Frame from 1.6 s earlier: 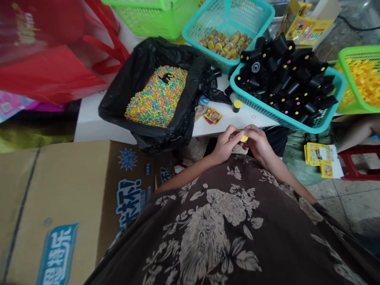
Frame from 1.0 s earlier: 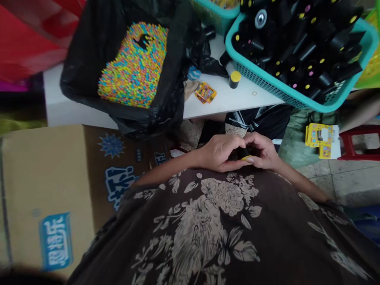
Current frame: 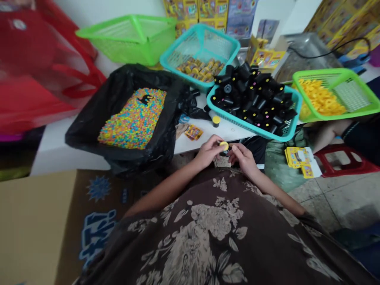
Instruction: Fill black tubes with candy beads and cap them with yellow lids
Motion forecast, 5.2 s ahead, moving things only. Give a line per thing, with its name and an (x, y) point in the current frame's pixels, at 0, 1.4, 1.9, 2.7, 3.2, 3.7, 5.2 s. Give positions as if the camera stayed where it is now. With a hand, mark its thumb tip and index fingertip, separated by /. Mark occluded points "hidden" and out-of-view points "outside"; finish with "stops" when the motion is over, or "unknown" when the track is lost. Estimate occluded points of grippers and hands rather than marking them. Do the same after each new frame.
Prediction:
black tube with yellow lid: (224, 147) hidden hidden (218, 125) stops
black tube: hidden (150, 123) (141, 119) (218, 143) (222, 147) (223, 148) (234, 153)
left hand: (228, 145)/(223, 143) (226, 154)/(221, 157) (210, 149)/(206, 153) (226, 146)/(217, 138) (229, 151)/(219, 143) (230, 154)/(221, 144) (239, 159)/(233, 147)
right hand: (232, 147)/(230, 150) (152, 127)/(147, 126) (142, 131)/(141, 119) (308, 93)/(304, 94) (305, 101)/(304, 101) unknown

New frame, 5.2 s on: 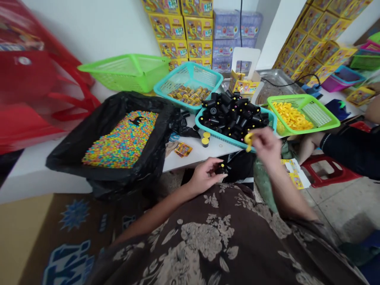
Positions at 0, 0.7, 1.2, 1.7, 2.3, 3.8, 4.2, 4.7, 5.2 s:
black tube: (220, 168) (207, 164) (207, 167) (207, 166) (209, 167) (208, 166) (209, 167) (210, 168) (209, 154)
yellow lid: (249, 140) (210, 158) (211, 160) (209, 164) (208, 164) (207, 162) (208, 163) (209, 166) (211, 151)
left hand: (224, 173)/(219, 162) (213, 172)/(208, 160) (214, 174)/(209, 162) (215, 171)/(210, 164) (203, 159)/(203, 164) (204, 157)/(204, 165) (205, 158)/(204, 165) (207, 161)/(204, 168) (215, 155)/(208, 156)
right hand: (267, 127)/(260, 121) (210, 157)/(207, 155) (212, 163)/(212, 156) (206, 169)/(205, 163) (202, 169)/(203, 166) (210, 156)/(208, 166) (208, 160)/(208, 162) (205, 166)/(208, 162) (208, 150)/(212, 153)

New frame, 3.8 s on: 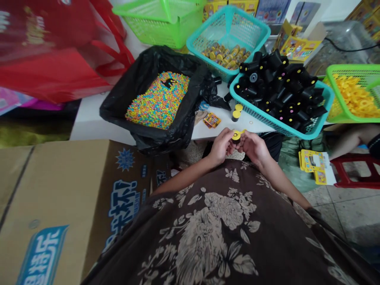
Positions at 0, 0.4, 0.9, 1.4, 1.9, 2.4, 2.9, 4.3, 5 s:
black tube: (236, 140) (237, 141) (238, 143) (238, 128) (233, 124) (233, 123) hidden (232, 123) (232, 123)
yellow lid: (236, 135) (238, 137) (238, 140) (241, 125) (234, 121) (236, 120) hidden (233, 119) (233, 119)
black tube: hidden hidden hidden hidden hidden (229, 85) (167, 113) (254, 146) (245, 143)
left hand: (237, 129)/(232, 139) (238, 130)/(233, 138) (240, 134)/(233, 142) (244, 131)/(236, 130) (238, 124)/(233, 119) (239, 126)/(232, 120) unknown
right hand: (243, 130)/(237, 140) (241, 133)/(237, 136) (235, 139)/(237, 136) (240, 123)/(242, 127) (276, 100)/(269, 95) (225, 96)/(226, 84) (173, 116)/(166, 117) unknown

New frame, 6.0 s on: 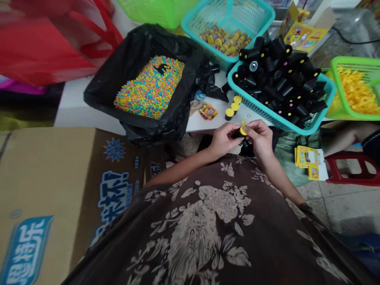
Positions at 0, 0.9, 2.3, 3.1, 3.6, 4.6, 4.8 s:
black tube: (237, 133) (234, 135) (235, 134) (237, 137) (234, 133) (230, 133) (230, 133)
left hand: (242, 138)/(241, 131) (239, 138)/(233, 134) (239, 139)/(234, 131) (240, 130)/(237, 135) (245, 136)/(236, 133) (240, 135)/(233, 135) (240, 134)/(233, 134)
right hand: (242, 127)/(248, 128) (237, 124)/(241, 128) (237, 124)/(237, 131) (238, 126)/(238, 128) (241, 125)/(238, 129) (229, 136)/(231, 129) (230, 135)/(231, 128)

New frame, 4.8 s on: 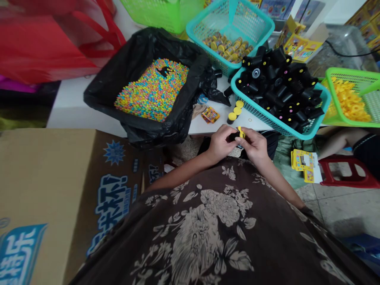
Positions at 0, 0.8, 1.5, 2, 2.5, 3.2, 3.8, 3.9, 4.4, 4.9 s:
black tube: (234, 136) (236, 138) (237, 137) (234, 135) (239, 140) (236, 120) stops
yellow lid: (241, 134) (239, 134) (239, 133) (236, 131) (241, 135) (238, 116) stops
left hand: (244, 138)/(236, 138) (243, 133)/(234, 134) (242, 131)/(235, 134) (239, 129)/(233, 134) (241, 130)/(236, 137) (237, 125)/(233, 126) (238, 128)/(236, 129) (226, 123)/(227, 123) (144, 107)/(145, 102) (141, 104)/(139, 90)
right hand: (235, 139)/(234, 131) (235, 138)/(234, 129) (240, 130)/(241, 129) (236, 138)/(235, 130) (238, 139)/(239, 135) (235, 120)/(234, 117) (267, 101)/(271, 100) (268, 96)/(272, 96) (170, 101)/(163, 101) (163, 110)/(160, 103)

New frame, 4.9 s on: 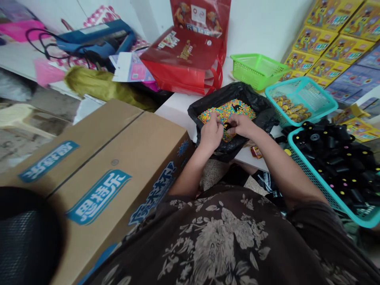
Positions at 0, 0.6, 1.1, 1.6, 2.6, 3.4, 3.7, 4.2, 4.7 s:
black tube: (230, 126) (287, 159) (291, 186) (290, 190) (300, 199) (283, 189) (290, 192) (287, 186) (284, 185)
yellow lid: hidden hidden hidden hidden (326, 214) (291, 190) (294, 191) (293, 187) (290, 188)
left hand: (219, 125)/(222, 116) (285, 163)/(283, 153) (296, 194)/(291, 183) (296, 200)/(290, 189) (305, 208)/(298, 193) (289, 196)/(282, 182) (297, 193)/(287, 187) (298, 194)/(287, 187) (290, 193)/(283, 187)
right hand: (226, 133)/(228, 127) (289, 166)/(291, 158) outside outside (340, 212)/(319, 203) (291, 181)/(291, 187) (300, 191)/(295, 190) (296, 184)/(290, 185) (294, 184)/(288, 184)

